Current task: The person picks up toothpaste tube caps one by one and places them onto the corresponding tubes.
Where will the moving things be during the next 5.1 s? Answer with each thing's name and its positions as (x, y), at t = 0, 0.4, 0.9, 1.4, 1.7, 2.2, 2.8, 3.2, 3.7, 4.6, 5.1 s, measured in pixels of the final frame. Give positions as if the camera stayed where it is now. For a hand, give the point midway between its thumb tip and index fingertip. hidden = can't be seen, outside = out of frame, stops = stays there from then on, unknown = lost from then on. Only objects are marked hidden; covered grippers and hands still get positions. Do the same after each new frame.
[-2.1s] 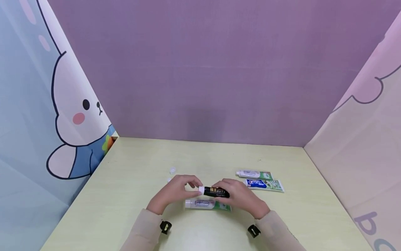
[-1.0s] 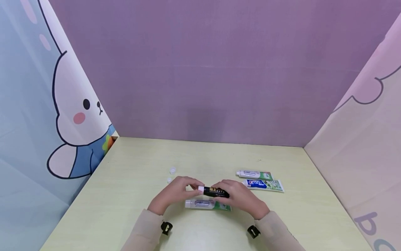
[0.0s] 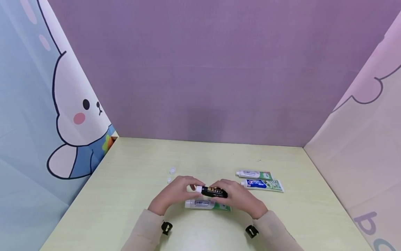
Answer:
black toothpaste tube: (219, 192) (216, 192) (213, 189) (211, 189) (210, 189) stops
wide white toothpaste cap: (199, 189) (195, 188) (191, 186) (188, 187) (187, 187) (187, 188) (188, 189) stops
left hand: (202, 192) (199, 190) (194, 188) (191, 189) (190, 189) (190, 189) (189, 190) (189, 191) (189, 190) (189, 187) (188, 186)
right hand: (210, 196) (216, 195) (223, 194) (221, 193) (220, 193) (219, 192) (220, 192) (222, 191) (223, 192) (233, 186) (246, 182)

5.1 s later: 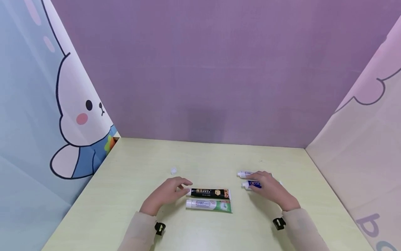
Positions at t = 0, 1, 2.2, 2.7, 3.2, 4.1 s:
blue Crest toothpaste tube: (258, 185) (262, 185) (263, 185) (263, 185) (257, 186) (248, 186)
left hand: (189, 187) (185, 187) (181, 185) (176, 182) (170, 180) (170, 182)
right hand: (248, 183) (255, 186) (255, 188) (253, 186) (247, 185) (238, 188)

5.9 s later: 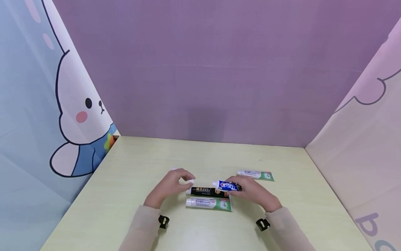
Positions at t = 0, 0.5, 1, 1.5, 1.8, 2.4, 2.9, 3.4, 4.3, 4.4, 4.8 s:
small white toothpaste cap: (192, 181) (201, 183) (206, 185) stops
left hand: (192, 183) (202, 184) (206, 188) (207, 187) (207, 185) (206, 186) (206, 188) (206, 184) (207, 187) stops

